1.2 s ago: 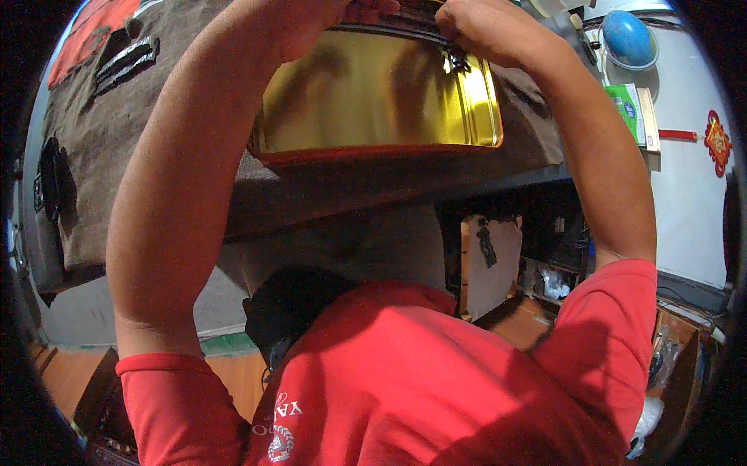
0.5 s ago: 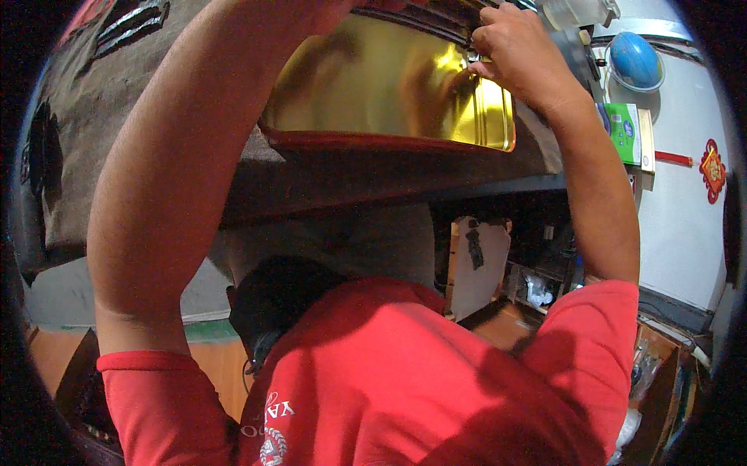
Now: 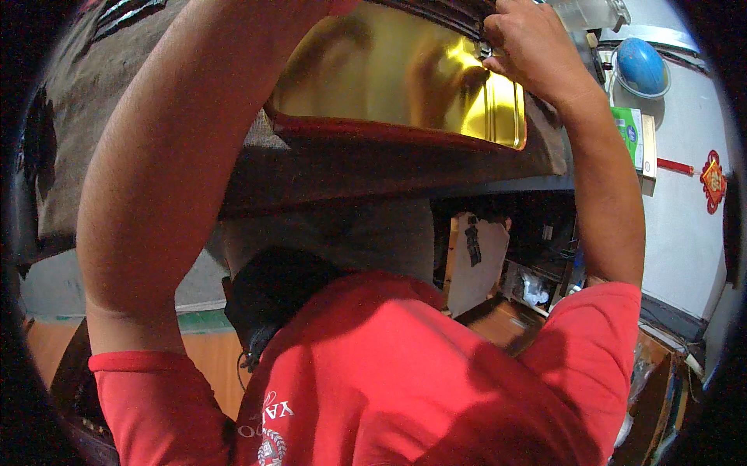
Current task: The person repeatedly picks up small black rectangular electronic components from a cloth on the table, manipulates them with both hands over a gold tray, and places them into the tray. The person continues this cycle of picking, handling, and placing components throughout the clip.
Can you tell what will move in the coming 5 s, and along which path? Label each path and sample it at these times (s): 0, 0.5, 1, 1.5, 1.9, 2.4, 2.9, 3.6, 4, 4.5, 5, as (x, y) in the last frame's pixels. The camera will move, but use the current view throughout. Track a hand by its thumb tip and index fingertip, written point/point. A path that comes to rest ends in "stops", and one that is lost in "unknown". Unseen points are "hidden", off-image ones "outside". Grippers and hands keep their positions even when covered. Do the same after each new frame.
gold rectangular tin tray: (399, 68) (399, 68) (399, 68) (399, 68) (399, 68) (399, 68) (399, 68) (399, 68) (393, 67) (402, 66) (396, 51)
row of black components: (437, 15) (433, 14) (429, 17) (427, 18) (429, 19) (422, 18) (424, 18) (423, 18) (410, 3) stops
right hand: (497, 54)/(501, 41) (492, 48)/(501, 35) (492, 38)/(494, 26) (490, 38)/(491, 28) (497, 26)/(509, 18) (483, 34)/(483, 24) (499, 25)/(489, 21) (494, 18)/(491, 21) (467, 2)/(466, 4) outside outside

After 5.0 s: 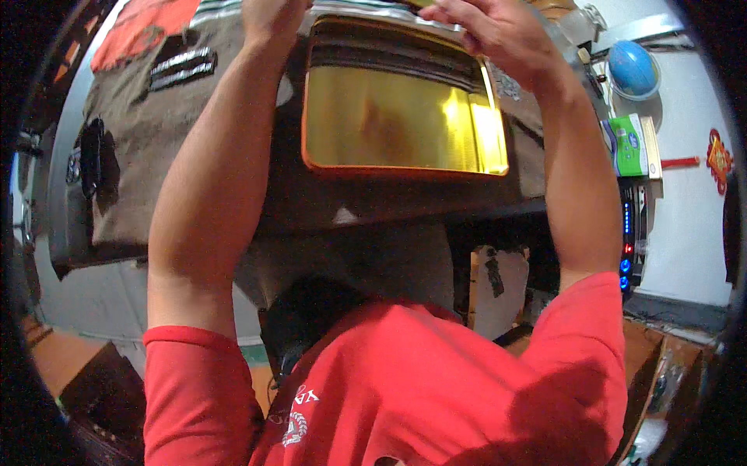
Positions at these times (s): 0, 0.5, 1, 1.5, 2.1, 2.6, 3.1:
gold rectangular tin tray: (403, 103) (311, 85) (244, 59) (237, 59) (233, 57) stops
left hand: outside (243, 3)/outside outside outside outside outside outside
right hand: (445, 5)/(439, 16) (534, 287)/(531, 287) (481, 303)/(490, 301) (486, 290)/(495, 284) (491, 287)/(494, 285) (488, 290)/(494, 286) (487, 293)/(491, 293)

